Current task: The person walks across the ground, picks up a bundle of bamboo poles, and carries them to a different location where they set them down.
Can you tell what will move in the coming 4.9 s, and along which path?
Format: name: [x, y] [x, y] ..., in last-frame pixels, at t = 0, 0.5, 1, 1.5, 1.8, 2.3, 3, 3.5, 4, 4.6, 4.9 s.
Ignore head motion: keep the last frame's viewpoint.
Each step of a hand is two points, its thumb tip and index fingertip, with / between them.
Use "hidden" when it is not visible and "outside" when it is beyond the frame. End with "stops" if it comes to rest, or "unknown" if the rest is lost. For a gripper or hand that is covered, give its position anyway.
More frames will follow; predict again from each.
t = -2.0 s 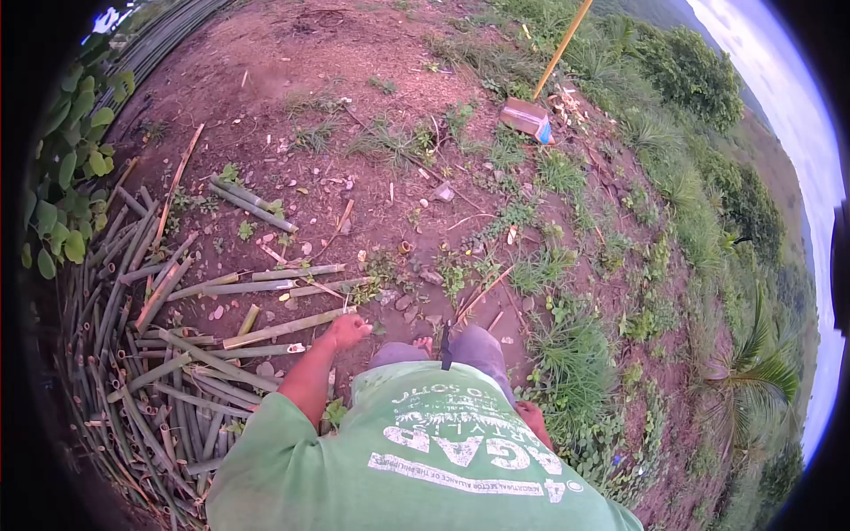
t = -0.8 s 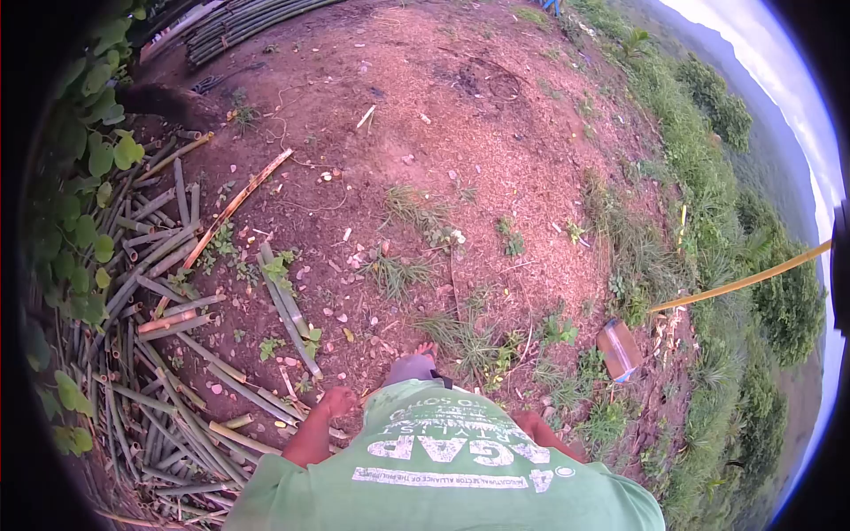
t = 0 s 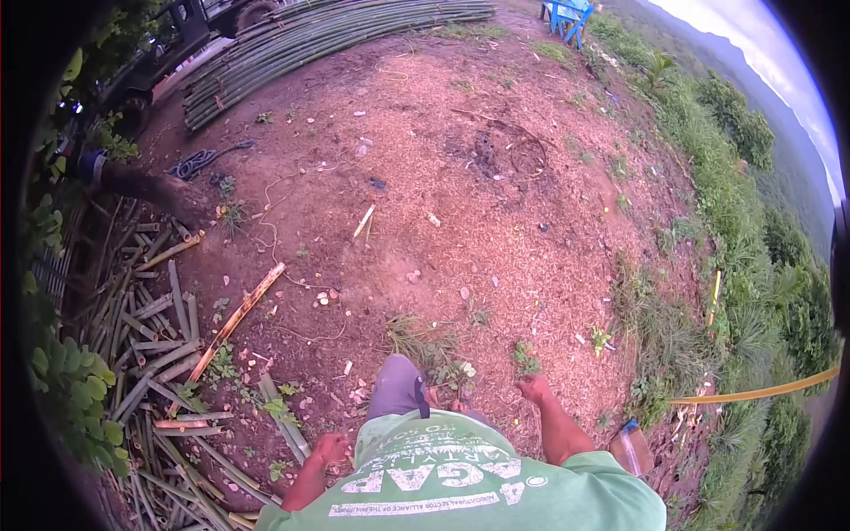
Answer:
left hand: [347, 443]/[350, 446] [352, 273]/[352, 279] [365, 142]/[362, 150] [386, 81]/[386, 86] [389, 89]/[384, 94] [393, 34]/[391, 37] [390, 25]/[389, 27] [396, 24]/[395, 27] [396, 4]/[395, 6] [410, 5]/[410, 7] outside
right hand: [515, 385]/[523, 381] [465, 238]/[470, 236] [497, 197]/[496, 198] [494, 77]/[498, 80] [479, 75]/[483, 79] [474, 51]/[477, 54] [463, 25]/[465, 28] [453, 18]/[456, 22] [452, 21]/[455, 24] [457, 2]/[460, 4] [465, 7]/[467, 9]

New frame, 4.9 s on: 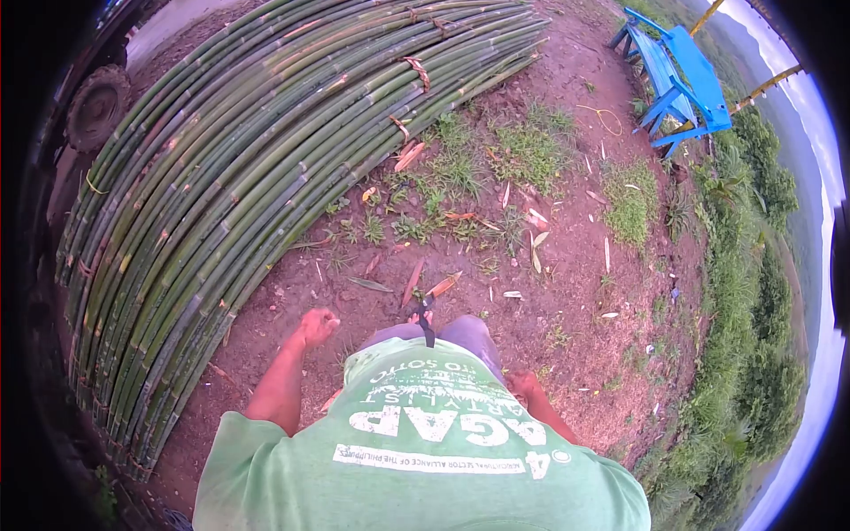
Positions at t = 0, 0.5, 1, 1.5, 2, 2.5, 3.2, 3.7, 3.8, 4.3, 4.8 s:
bundle of green bamboo poles tied with yellow string: [193, 80] [193, 80] [193, 80] [193, 80] [193, 80] [193, 80] [286, 15] [285, 19] [286, 20] [274, 21] [272, 25]
left hand: [337, 326]/[331, 324] [371, 240]/[366, 243] [382, 188]/[376, 196] [348, 97]/[345, 104] [405, 85]/[403, 94] [316, 35]/[302, 40] stops
right hand: [505, 380]/[509, 373] [533, 238]/[534, 243] [512, 151]/[514, 154] [476, 76]/[478, 78] [400, 32]/[402, 34] outside outside outside outside outside outside

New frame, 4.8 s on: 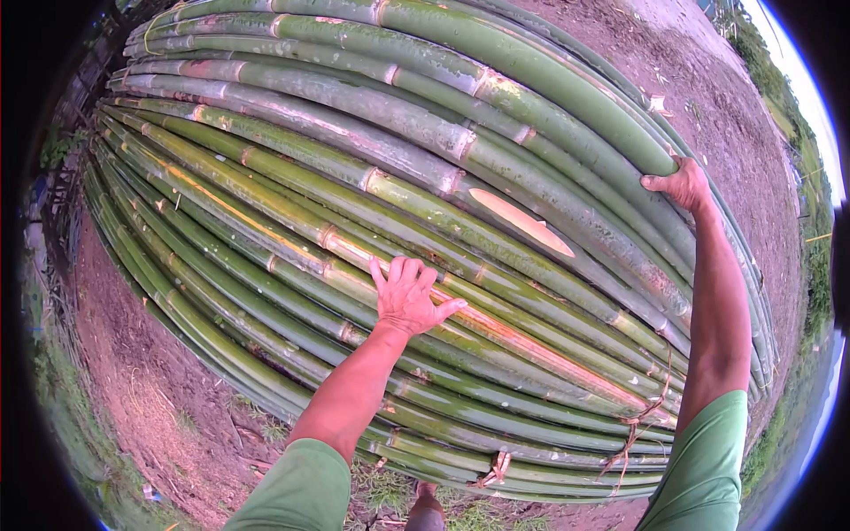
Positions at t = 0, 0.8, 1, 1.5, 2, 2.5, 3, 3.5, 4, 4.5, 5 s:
bundle of green bamboo poles tied with yellow string: [505, 106] [536, 232] [506, 242] [423, 376] [400, 453] [481, 463] [470, 466] [459, 476] [467, 488] [431, 510] outside
left hand: [460, 306]/[432, 280] [455, 330]/[431, 297] [477, 420]/[457, 373] [449, 445]/[403, 388] [369, 486]/[406, 457] [365, 504]/[393, 477] [367, 478]/[389, 462] [374, 472]/[395, 457] [399, 473]/[415, 462] [393, 488]/[408, 478] outside
right hand: [647, 185]/[665, 161] [595, 327]/[641, 318] [557, 365]/[606, 354] [555, 475]/[625, 429] [504, 525]/[555, 493] outside/[546, 509] [514, 530]/[547, 501] [504, 527]/[533, 507] [541, 511]/[561, 487] [520, 522]/[542, 501] outside

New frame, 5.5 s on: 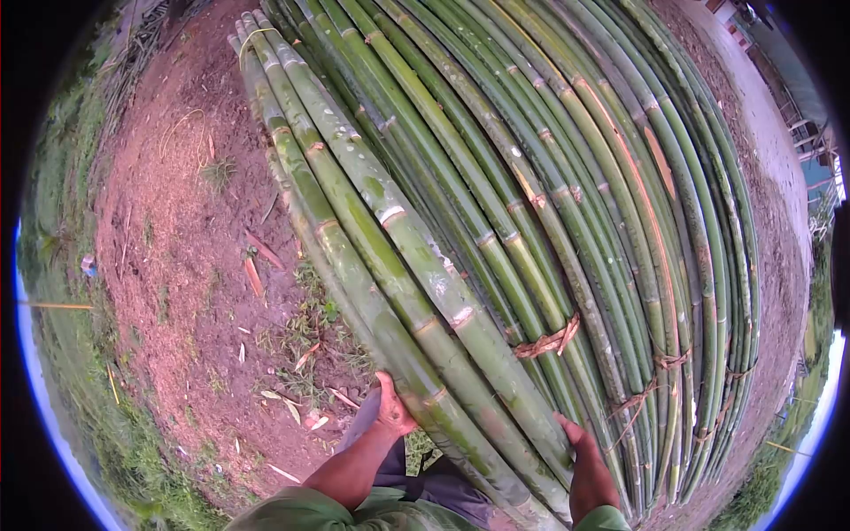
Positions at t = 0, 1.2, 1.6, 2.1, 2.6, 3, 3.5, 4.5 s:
bundle of green bamboo poles tied with yellow string: [438, 352] [409, 371] [352, 337] [336, 339] [291, 381] [257, 319] [216, 213] [128, 195]
left hand: [373, 374]/[420, 371] [373, 441]/[387, 439] [291, 419]/[315, 425] [239, 343]/[271, 350] [235, 363]/[252, 365] [214, 318]/[230, 320] [178, 224]/[190, 230] [91, 216]/[102, 208]
right hand: [552, 420]/[545, 427] [589, 423]/[584, 431] [579, 432]/[575, 440] [547, 436]/[542, 443] unknown

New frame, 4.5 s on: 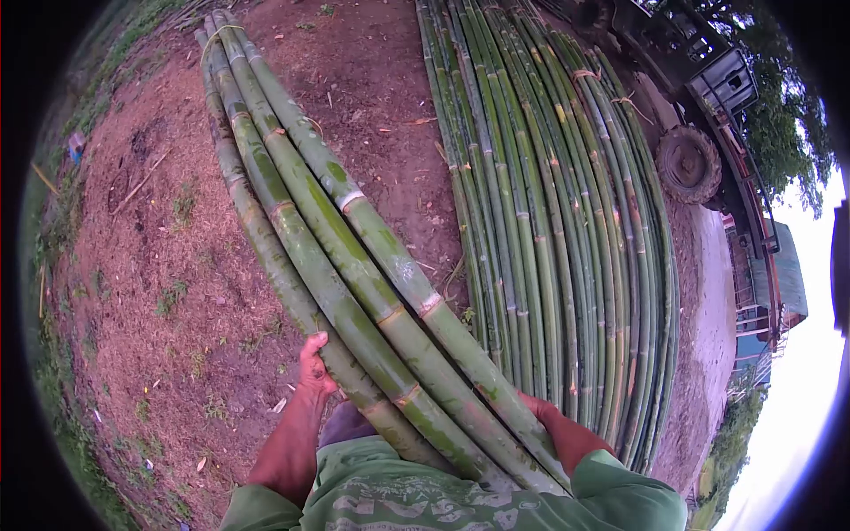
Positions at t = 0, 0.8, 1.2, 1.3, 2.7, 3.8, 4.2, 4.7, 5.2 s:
bundle of green bamboo poles tied with yellow string: [398, 339] [365, 248] [274, 173] [263, 156] [155, 39] [142, 31] [147, 31] [146, 30] [136, 27]
left hand: [325, 335]/[345, 330] [318, 253]/[334, 262] [208, 162]/[238, 165] [202, 150]/[230, 155] [140, 48]/[154, 47] [124, 38]/[137, 34] [126, 36]/[137, 35] [124, 38]/[134, 38] [114, 40]/[123, 38]
right hand: [503, 384]/[485, 405] [483, 304]/[476, 327] [421, 226]/[419, 258] [405, 203]/[404, 239] [185, 14]/[188, 30] [175, 6]/[179, 15] [178, 12]/[182, 19] [172, 13]/[177, 18] [156, 9]/[162, 13]

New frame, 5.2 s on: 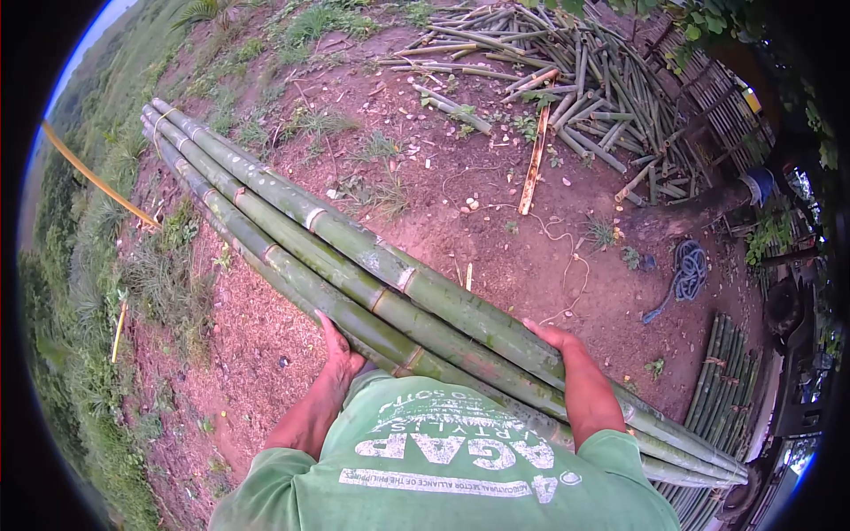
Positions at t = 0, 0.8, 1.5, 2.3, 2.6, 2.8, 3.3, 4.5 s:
bundle of green bamboo poles tied with yellow string: [432, 332] [381, 165] [366, 82] [353, 15] [354, 1] outside outside outside
left hand: [316, 311]/[356, 303] [297, 153]/[327, 161] unknown
right hand: [523, 321]/[528, 337] [451, 157]/[463, 180] [407, 62]/[419, 79] [383, 8]/[390, 20] outside/[389, 4] outside outside outside

